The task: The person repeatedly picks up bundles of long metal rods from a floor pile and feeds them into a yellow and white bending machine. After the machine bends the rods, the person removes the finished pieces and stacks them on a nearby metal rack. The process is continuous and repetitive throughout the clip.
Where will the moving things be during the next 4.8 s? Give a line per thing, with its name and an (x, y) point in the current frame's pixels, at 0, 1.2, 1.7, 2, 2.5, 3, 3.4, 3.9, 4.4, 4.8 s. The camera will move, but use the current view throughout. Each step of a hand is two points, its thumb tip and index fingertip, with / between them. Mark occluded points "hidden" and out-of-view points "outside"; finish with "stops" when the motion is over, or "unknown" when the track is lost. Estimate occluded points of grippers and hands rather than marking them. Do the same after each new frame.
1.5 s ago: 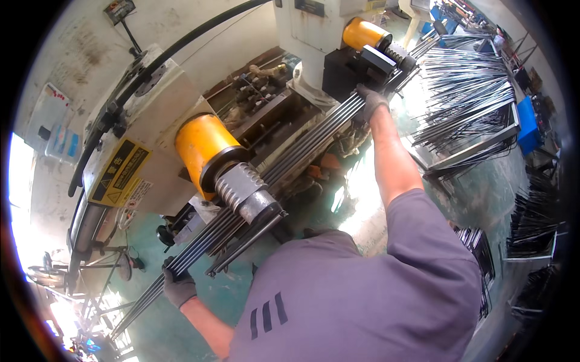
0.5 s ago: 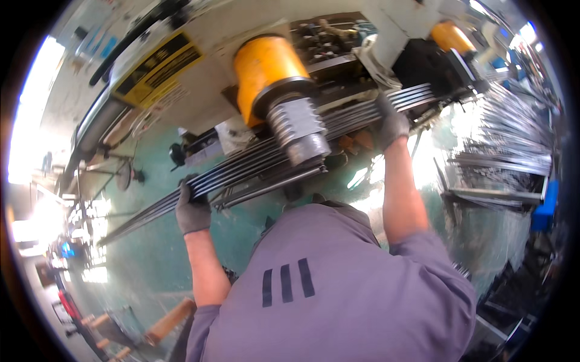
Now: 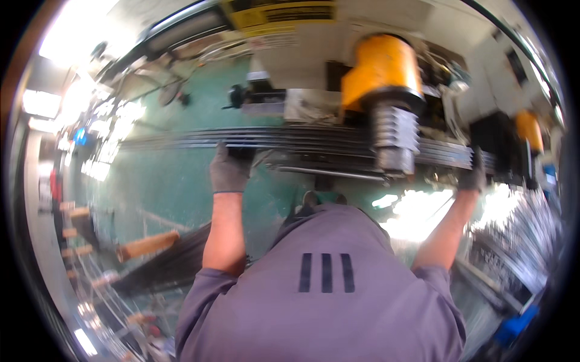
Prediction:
bundle of dark metal rods: (353, 145) (298, 148) (359, 163) (473, 154) stops
left hand: (220, 140)/(236, 130) (132, 143)/(133, 139) (124, 152)/(130, 146) (203, 175)/(205, 168) (290, 180)/(294, 180) (301, 211)/(297, 211) (349, 203)/(344, 198) (321, 222)/(318, 219) (286, 192)/(290, 191) (184, 147)/(207, 140)
right hand: (478, 152)/(474, 147) (388, 237)/(390, 238) (388, 213)/(386, 218) (395, 226)/(393, 231) (410, 226)/(407, 228) (424, 209)/(422, 212) (429, 212)/(426, 217) (416, 250)/(414, 255) (435, 207)/(432, 209) (484, 163)/(478, 151)

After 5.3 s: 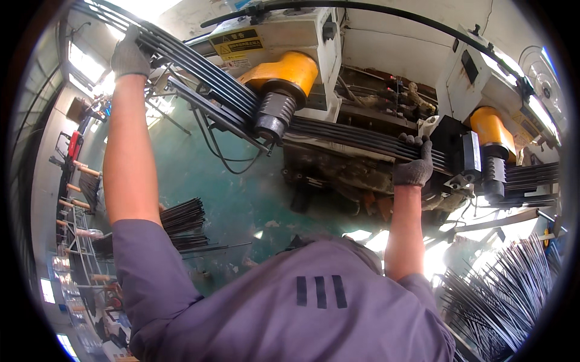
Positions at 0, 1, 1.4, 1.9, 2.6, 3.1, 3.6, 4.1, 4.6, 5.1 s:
bundle of dark metal rods: (361, 138) (362, 139) (359, 138) (360, 138) (360, 147) (361, 143) (355, 143) (305, 216) (278, 324) (289, 331)
left hand: (144, 33)/(147, 27) outside outside outside outside outside/(216, 6) (207, 13)/(206, 22) (85, 151)/(96, 148) outside outside
right hand: (430, 141)/(425, 137) (427, 140)/(423, 137) (427, 141)/(423, 136) (426, 141)/(422, 138) (415, 149)/(415, 149) (408, 154)/(414, 152) (412, 152)/(403, 147) (411, 203)/(411, 193) (266, 254)/(267, 252) (262, 322)/(261, 320)

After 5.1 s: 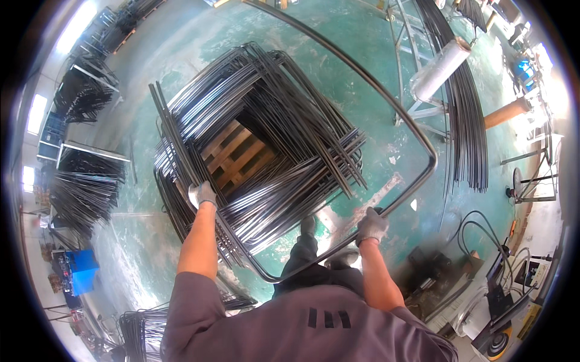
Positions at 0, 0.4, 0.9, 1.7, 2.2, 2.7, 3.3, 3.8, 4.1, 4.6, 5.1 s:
bundle of dark metal rods: (349, 240) (311, 230) (324, 204) hidden hidden hidden hidden hidden hidden hidden hidden
bundle of dark metal rods: hidden hidden hidden (440, 117) (432, 101) (439, 111) (441, 94) (438, 150) (417, 204) (479, 250) (487, 298)
left hand: (206, 183)/(205, 180) (214, 207)/(209, 202) (239, 191)/(234, 189) (394, 145)/(392, 143) (397, 162)/(393, 160) (397, 163)/(394, 161) (412, 159)/(408, 160) (437, 134)/(436, 139) (439, 161)/(439, 162) (539, 176)/(537, 179) (551, 223)/(549, 226)
right hand: (370, 209)/(374, 211) (329, 201)/(334, 202) (395, 205)/(398, 208) (443, 169)/(443, 166) (425, 150)/(434, 153) (441, 158)/(442, 156) (432, 161)/(429, 169) (391, 292)/(386, 300) (362, 303)/(358, 305) (348, 355)/(347, 360) outside

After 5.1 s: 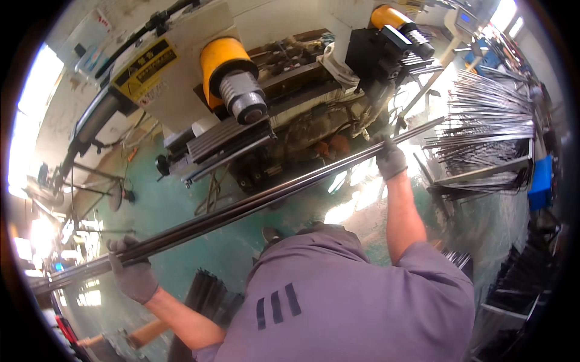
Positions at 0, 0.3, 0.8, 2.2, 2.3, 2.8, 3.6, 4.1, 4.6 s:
bundle of dark metal rods: (263, 199) (260, 157) (277, 129) (245, 150) (248, 152) (251, 152) (205, 176) (248, 164) (284, 163)
left hand: (112, 252)/(114, 243) (143, 207)/(145, 199) (129, 202)/(136, 196) (164, 176)/(168, 170) (160, 177)/(165, 171) (143, 210)/(150, 199) (96, 248)/(98, 243) (96, 252)/(99, 246) (183, 238)/(180, 233)
right hand: (389, 135)/(382, 135) (345, 116)/(338, 115) (365, 73)/(359, 80) (334, 80)/(333, 83) (347, 75)/(345, 79) (392, 66)/(388, 69) (361, 202)/(364, 199) (326, 187)/(329, 190) (344, 206)/(346, 206)

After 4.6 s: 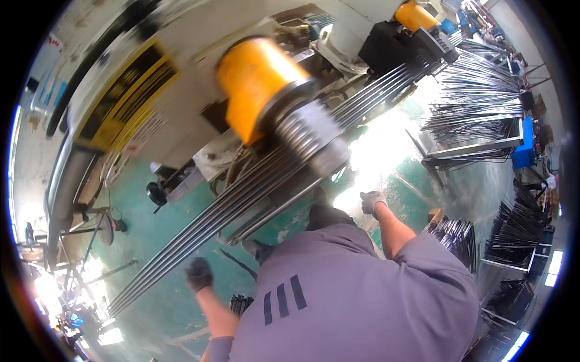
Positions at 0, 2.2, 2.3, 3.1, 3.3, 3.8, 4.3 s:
bundle of dark metal rods: (290, 163) (309, 101) (308, 99) (313, 100) (318, 101) (327, 100) (329, 98)
left hand: (203, 268)/(198, 263) (169, 255)/(174, 235) (164, 257)/(169, 236) unknown
right hand: (360, 199)/(361, 198) (394, 60)/(385, 58) (389, 56)/(383, 54) stops

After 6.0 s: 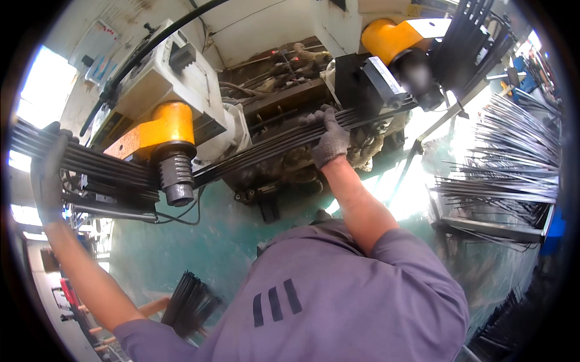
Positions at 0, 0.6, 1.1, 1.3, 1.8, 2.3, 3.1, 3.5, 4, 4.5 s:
bundle of dark metal rods: (281, 144) (276, 146) (269, 219) (286, 261) (311, 314) (328, 324) (342, 332) hidden hidden hidden
bundle of dark metal rods: hidden hidden hidden hidden hidden hidden (199, 336) (192, 337) (188, 336) (182, 341)
left hand: (59, 138)/(58, 125) (59, 146)/(59, 133) (59, 265)/(55, 244) (154, 336)/(144, 323) outside (392, 353)/(392, 355) (362, 354)/(361, 354) (297, 358)/(297, 357) (275, 328)/(277, 328) (236, 314)/(238, 311)
right hand: (330, 108)/(324, 107) (331, 110)/(324, 110) (363, 138)/(361, 146) (363, 155)/(364, 169) (248, 294)/(257, 295) (296, 339)/(297, 333) (294, 329)/(290, 321) (227, 295)/(219, 288) (226, 296)/(226, 293) (222, 311)/(225, 310)

